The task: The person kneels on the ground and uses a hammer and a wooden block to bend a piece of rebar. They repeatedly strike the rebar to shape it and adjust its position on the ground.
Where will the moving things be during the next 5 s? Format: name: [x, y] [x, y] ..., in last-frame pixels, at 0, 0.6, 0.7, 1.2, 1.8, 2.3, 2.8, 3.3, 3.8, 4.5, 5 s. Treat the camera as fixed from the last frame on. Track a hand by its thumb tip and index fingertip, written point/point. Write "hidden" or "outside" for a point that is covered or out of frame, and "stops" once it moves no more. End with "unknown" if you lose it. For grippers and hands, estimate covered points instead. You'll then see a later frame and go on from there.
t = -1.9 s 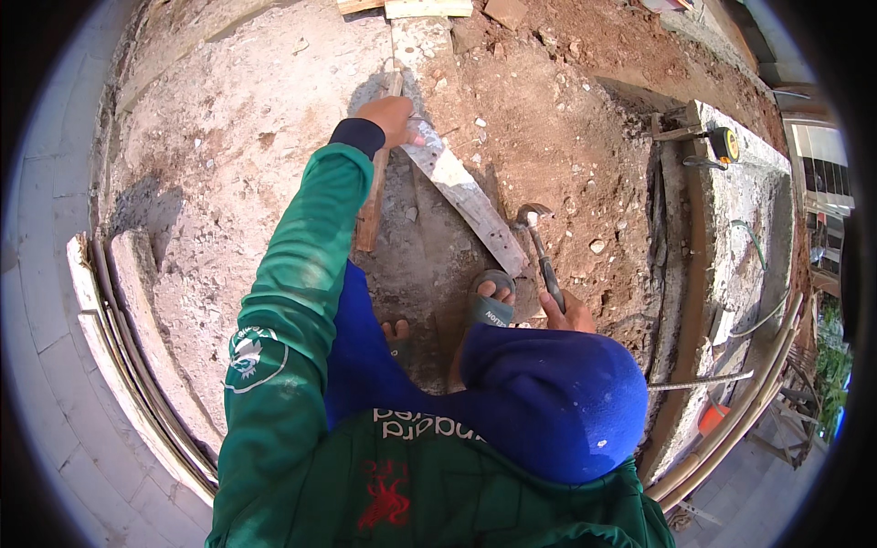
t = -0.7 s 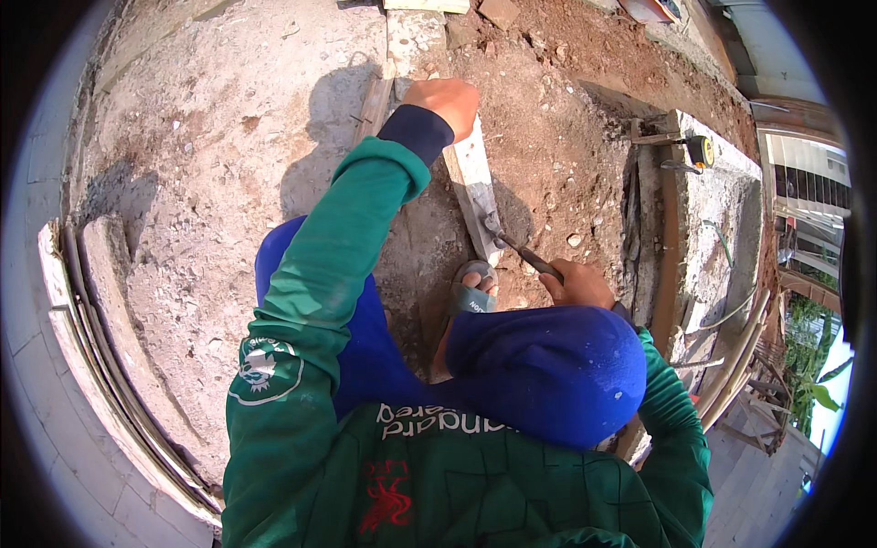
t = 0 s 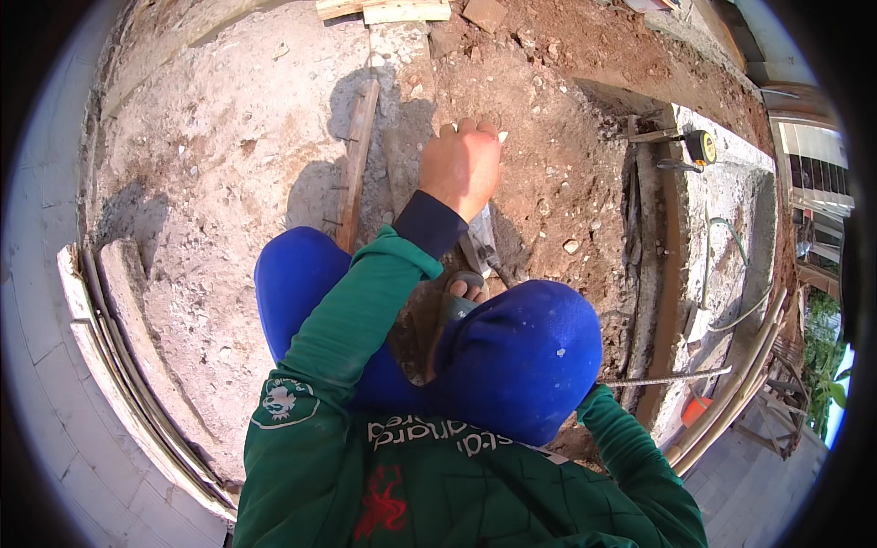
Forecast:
claw hammer: [502, 273] [510, 269] [512, 270] [511, 276] hidden hidden hidden [499, 280] [506, 284] [536, 263] [544, 247]
wide pale wooden plank: [478, 230] [478, 205] [478, 203] [477, 196] [487, 198] [495, 199] [490, 226] [482, 215] [483, 211] [474, 206] [471, 208]
left hand: [479, 149]/[473, 143] [485, 135]/[472, 134] [484, 130]/[471, 130] [481, 129]/[468, 129] [509, 140]/[495, 139] [494, 136]/[483, 140] [489, 155]/[477, 157] [489, 123]/[477, 124] [497, 126]/[485, 126] [476, 126]/[469, 123] [475, 125]/[470, 122]
right hand: [515, 337]/[516, 335] [543, 334]/[538, 329] [544, 333]/[540, 327] [546, 336]/[543, 331] [523, 342]/[525, 339] [503, 354]/[508, 352] [524, 341]/[529, 338] [532, 347]/[542, 341] [542, 344]/[547, 342] [565, 294]/[572, 290] [563, 277]/[582, 277]

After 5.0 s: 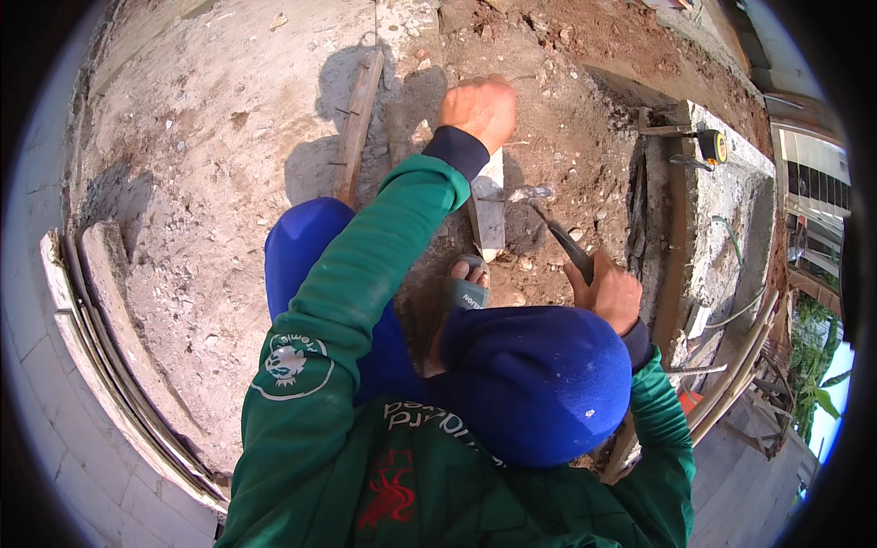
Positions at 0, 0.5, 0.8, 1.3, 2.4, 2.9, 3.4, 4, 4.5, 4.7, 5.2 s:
claw hammer: [562, 236] [558, 228] [542, 218] [532, 219] [511, 222] [521, 209] [545, 183] stops
wide pale wooden plank: [488, 189] [489, 187] [479, 185] [481, 188] [477, 188] [465, 180] [464, 179] [427, 137] stops
left hand: [499, 102]/[493, 98] [496, 96]/[487, 98] [469, 97]/[464, 101] [470, 96]/[467, 99] [469, 89]/[460, 94] [454, 89]/[445, 92] [486, 124]/[465, 126] [461, 181]/[438, 177] [395, 152]/[373, 147] [373, 172]/[343, 155] [370, 184]/[346, 164]
right hand: [580, 268]/[598, 270] [566, 278]/[586, 261] [547, 273]/[565, 258] [544, 278]/[557, 245] [514, 269]/[525, 256] [513, 259]/[516, 252] [545, 218]/[549, 212] [598, 141]/[586, 134] [519, 195]/[530, 191] [465, 241]/[493, 220] [479, 228]/[502, 205]

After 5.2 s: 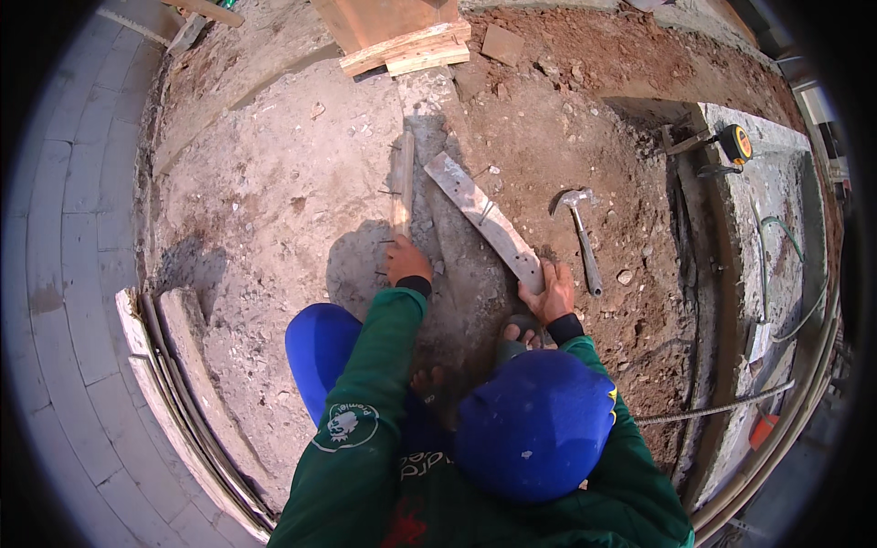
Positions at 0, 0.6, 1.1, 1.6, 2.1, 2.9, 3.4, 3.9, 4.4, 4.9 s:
rebar pry bar: [699, 408] [699, 408] [699, 408] [685, 424] [748, 386] [515, 285] [494, 298] [508, 287] [597, 288] [653, 264]
left hand: [420, 255]/[395, 239] [405, 262]/[383, 222] [403, 255]/[379, 224] [421, 247]/[394, 226] [462, 219]/[451, 213] [524, 228]/[551, 248] [494, 235]/[513, 253] [496, 236]/[514, 254] [487, 340]/[493, 350] [429, 462]/[437, 454]
right hand: [523, 285]/[543, 259] [548, 314]/[569, 301] [628, 393]/[643, 395] [611, 436]/[641, 438] [704, 368]/[722, 379] [592, 314]/[598, 332] [599, 394]/[588, 366] [593, 384]/[581, 359] [580, 348]/[571, 353] [565, 332]/[558, 327]

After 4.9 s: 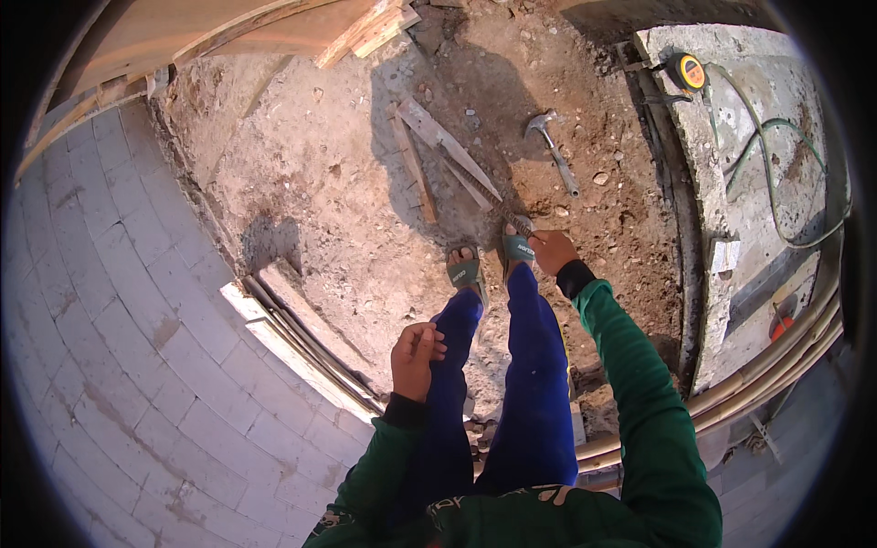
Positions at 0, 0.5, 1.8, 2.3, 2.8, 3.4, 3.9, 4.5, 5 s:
narrow wooden batten with nails: [412, 167] [412, 167] [412, 167] [412, 167] [412, 167] [412, 167] [412, 167] [394, 150] [343, 186]
rebar pry bar: [528, 230] [529, 229] [552, 281] [534, 280] [513, 270] [509, 284] [500, 255] [497, 269] [506, 273]
left hand: [429, 331]/[436, 327] [457, 315]/[462, 311] [405, 266]/[407, 259] [449, 223]/[448, 228] [497, 227]/[485, 239] [471, 210]/[479, 229] [489, 214]/[491, 235] [386, 127]/[389, 119] [323, 180]/[330, 169]
right hand: [529, 240]/[530, 233] [531, 242]/[535, 234] [531, 266]/[530, 264] [515, 273]/[518, 273] [515, 292]/[520, 283] [491, 303]/[502, 298] [503, 301]/[509, 312] [516, 315]/[524, 330] [527, 320]/[536, 338]

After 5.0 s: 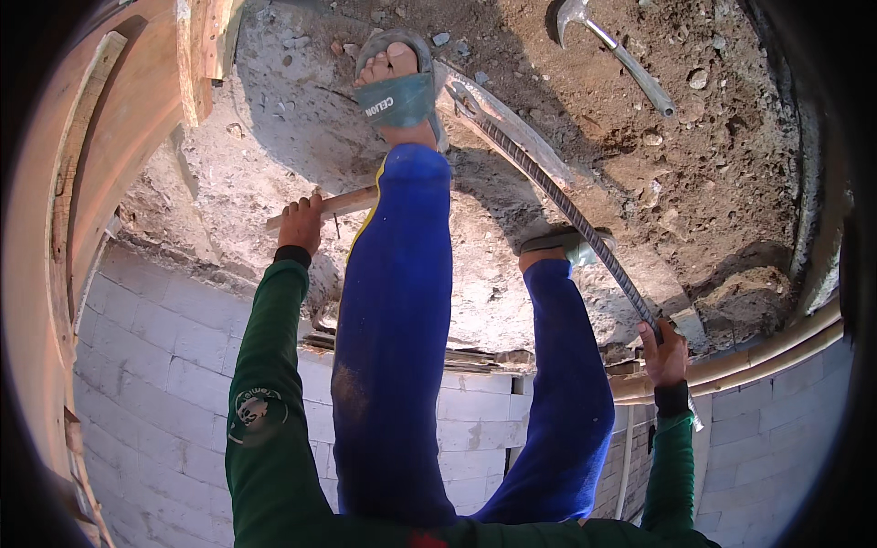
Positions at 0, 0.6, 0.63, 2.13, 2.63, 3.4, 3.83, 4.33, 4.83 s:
narrow wooden batten with nails: [343, 204] [409, 245] [425, 235] [500, 137] [497, 127] [515, 154] stops
rebar pry bar: [599, 247] [687, 300] [695, 297] [640, 300] [650, 287] [629, 250] [597, 246] [602, 270] [637, 258]
left hand: [314, 222]/[312, 204] [345, 326]/[328, 298] [370, 316]/[353, 292] [499, 217]/[473, 207] [470, 199]/[458, 193] [578, 174]/[594, 197] [571, 186]/[577, 207] [560, 175]/[559, 202] [579, 182]/[579, 206]
right hand: [641, 325]/[653, 336] [699, 331]/[713, 351] [708, 325]/[722, 345] [660, 348]/[673, 359] [675, 337]/[689, 335] [669, 277]/[673, 284] [638, 270]/[641, 279] [610, 302]/[621, 299] [651, 284]/[661, 286]

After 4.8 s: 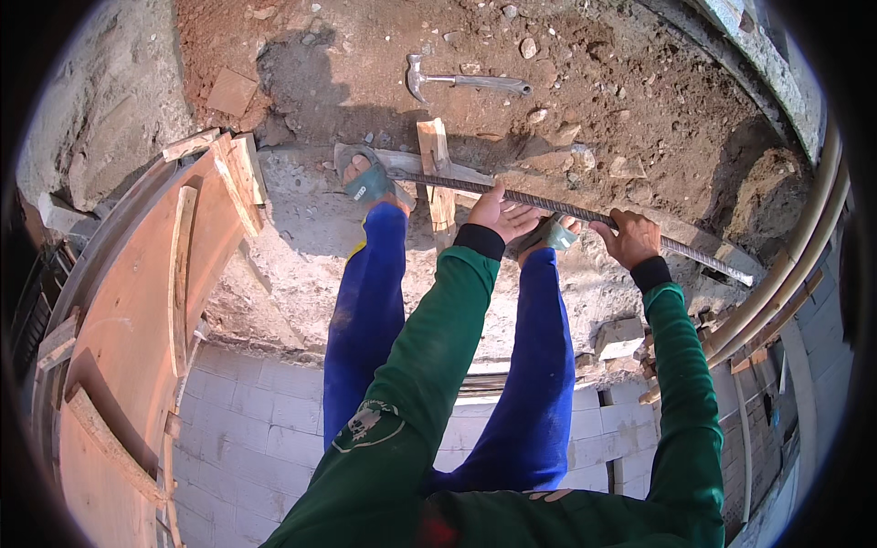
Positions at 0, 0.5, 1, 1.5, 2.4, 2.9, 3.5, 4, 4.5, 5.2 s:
rebar pry bar: [573, 211] [568, 215] [565, 224] [560, 219] [533, 271] [505, 306] [554, 163] [576, 61] stops
left hand: [496, 181]/[515, 198] [343, 185]/[362, 190] [438, 203]/[443, 222] [494, 193]/[507, 204] [372, 210]/[397, 209] [375, 221]/[378, 209] [379, 291]/[389, 283] [414, 298]/[423, 297] [407, 300]/[417, 300] [376, 298]/[385, 297]
right hand: [594, 225]/[614, 223] [591, 235]/[612, 235] [601, 227]/[612, 235] [605, 222]/[615, 231] [591, 299]/[589, 292] [571, 344]/[575, 344] [591, 250]/[602, 258] [536, 198]/[556, 168] [441, 200]/[469, 182] [435, 198]/[464, 172]

